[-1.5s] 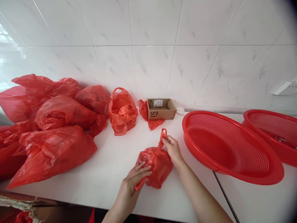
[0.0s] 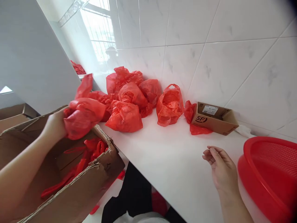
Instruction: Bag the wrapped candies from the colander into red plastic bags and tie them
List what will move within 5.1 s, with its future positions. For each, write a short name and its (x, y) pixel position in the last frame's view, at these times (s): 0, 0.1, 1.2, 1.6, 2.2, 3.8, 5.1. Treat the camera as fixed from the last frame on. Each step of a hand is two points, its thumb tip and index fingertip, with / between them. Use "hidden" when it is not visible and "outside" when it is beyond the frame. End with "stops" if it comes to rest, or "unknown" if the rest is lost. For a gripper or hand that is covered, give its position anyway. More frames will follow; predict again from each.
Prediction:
small knotted red plastic bag: (84, 116) (73, 120) hidden hidden hidden hidden hidden
red plastic colander: (276, 180) (276, 180) (276, 180) (276, 180) outside hidden hidden
red plastic bag with handles: hidden hidden hidden hidden hidden (187, 125) (185, 169)
left hand: (73, 116)/(72, 119) (68, 120)/(68, 121) (167, 162)/(167, 155) (243, 185)/(235, 171) outside (179, 111)/(183, 112) (160, 141)/(161, 139)

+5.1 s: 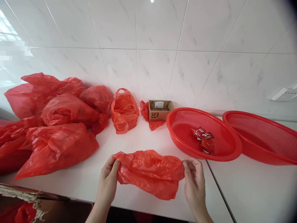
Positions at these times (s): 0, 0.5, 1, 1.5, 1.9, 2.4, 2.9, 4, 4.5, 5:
red plastic bag with handles: (149, 173) (150, 163) (150, 180) (153, 163) (157, 169) (147, 157) (136, 171) (139, 161) (148, 153) (148, 149)
red candy packet with white ends: (199, 133) (199, 133) (199, 133) (199, 133) (199, 133) (199, 133) (199, 133) (199, 133) (197, 133) (179, 139)
left hand: (119, 158)/(122, 153) (160, 193)/(163, 184) (144, 165)/(144, 160) (136, 156)/(141, 142) (145, 173)/(149, 148) (127, 143)/(128, 143) (132, 152)/(141, 160) (120, 155)/(116, 157) (137, 164)/(128, 152) (135, 158)/(135, 148)
right hand: (186, 163)/(184, 161) (160, 170)/(153, 162) (162, 171)/(156, 173) (170, 156)/(166, 148) (154, 175)/(146, 167) (177, 181)/(162, 183) (150, 160)/(145, 150) (148, 181)/(142, 153) (194, 134)/(189, 123) unknown

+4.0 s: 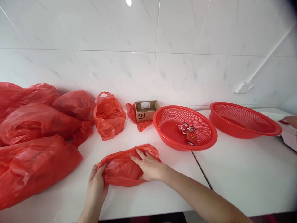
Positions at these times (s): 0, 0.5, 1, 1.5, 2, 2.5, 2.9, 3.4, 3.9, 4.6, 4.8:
red plastic bag with handles: (129, 166) (137, 156) (138, 152) (149, 162) (149, 160) (149, 160) (149, 160) (149, 160) (149, 160) (147, 158) (145, 156)
red candy packet with white ends: (183, 128) (182, 128) (166, 137) (146, 148) (142, 150) (141, 151) (142, 151) (143, 154) (139, 150) (148, 153) (149, 155)
left hand: (108, 164)/(104, 166) (127, 169)/(116, 159) (125, 164)/(124, 153) (137, 150)/(142, 144) (141, 153)/(143, 152) (141, 154)/(142, 156) (141, 154)/(142, 156) (141, 155)/(144, 153) (139, 151)/(142, 151) (139, 152)/(139, 144) (136, 150)/(136, 140)
right hand: (141, 184)/(132, 157) (179, 130)/(175, 121) unknown

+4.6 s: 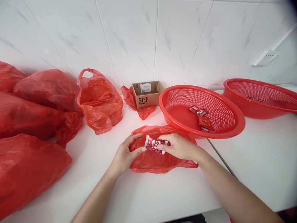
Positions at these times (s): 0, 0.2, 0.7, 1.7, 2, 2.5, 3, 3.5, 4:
red plastic bag with handles: (158, 154) (154, 150) (162, 152) (157, 154) (157, 153) (156, 151) (156, 150) (155, 153) (151, 154)
dark red candy packets: (199, 111) (199, 111) (197, 108) (151, 144) (149, 151) (145, 152) stops
orange-red candy packet: (206, 122) (206, 122) (206, 122) (206, 122) (206, 122) (206, 122) (195, 117) (150, 136) (147, 144)
left hand: (146, 146)/(144, 135) (141, 144)/(139, 131) (142, 146)/(141, 131) (136, 147)/(138, 128) (135, 146)/(136, 127) (130, 139)/(129, 125) (132, 137)/(129, 125) (130, 135)/(126, 125) (128, 135)/(124, 124)
right hand: (157, 145)/(158, 146) (165, 139)/(160, 129) (195, 113)/(197, 102) (161, 146)/(152, 149) (157, 141)/(149, 140) (183, 111)/(176, 108) (194, 123)/(193, 121) (155, 141)/(148, 136) (153, 148)/(144, 145)

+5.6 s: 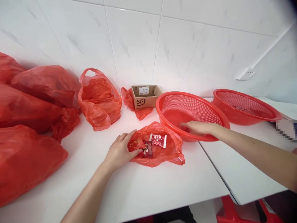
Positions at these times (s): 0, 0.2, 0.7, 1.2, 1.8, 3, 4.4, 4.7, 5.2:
red plastic colander: (192, 116) (192, 116) (192, 116) (194, 118) (209, 112) stops
red plastic bag with handles: (154, 146) (148, 141) (151, 143) (149, 147) (149, 149) (162, 147) (140, 142) (161, 174) (138, 149)
red candy packet with round white label: hidden (183, 120) (140, 153) (140, 153) (140, 153) hidden hidden hidden hidden
left hand: (139, 148)/(136, 130) (133, 142)/(132, 128) (133, 142)/(132, 128) (129, 148)/(133, 127) (114, 138)/(114, 140) unknown
right hand: (186, 129)/(188, 131) (187, 126)/(187, 124) (177, 122)/(177, 114) (187, 148)/(178, 138) (182, 161)/(178, 155) (212, 39)/(210, 35) (145, 102)/(134, 104) (145, 111)/(139, 117) (177, 122)/(185, 127)

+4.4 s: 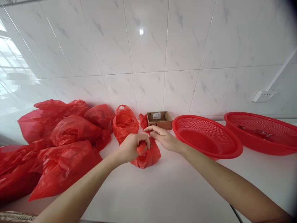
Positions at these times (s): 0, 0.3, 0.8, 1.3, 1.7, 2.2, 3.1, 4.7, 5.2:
red plastic bag with handles: (146, 154) (155, 172) (146, 160) (149, 170) (149, 176) (155, 170) (151, 167) outside outside
left hand: (144, 149)/(148, 150) (145, 139)/(150, 138) (122, 154)/(126, 155) (133, 161)/(139, 159) (149, 155)/(149, 157) (142, 158)/(146, 154) (124, 159)/(127, 165) outside outside
right hand: (150, 131)/(145, 132) (149, 137)/(146, 139) (173, 144)/(181, 148) (167, 144)/(171, 149) (152, 157)/(153, 159) (160, 153)/(162, 157) (173, 144)/(175, 153) (166, 154)/(166, 154) (165, 156)/(166, 155)

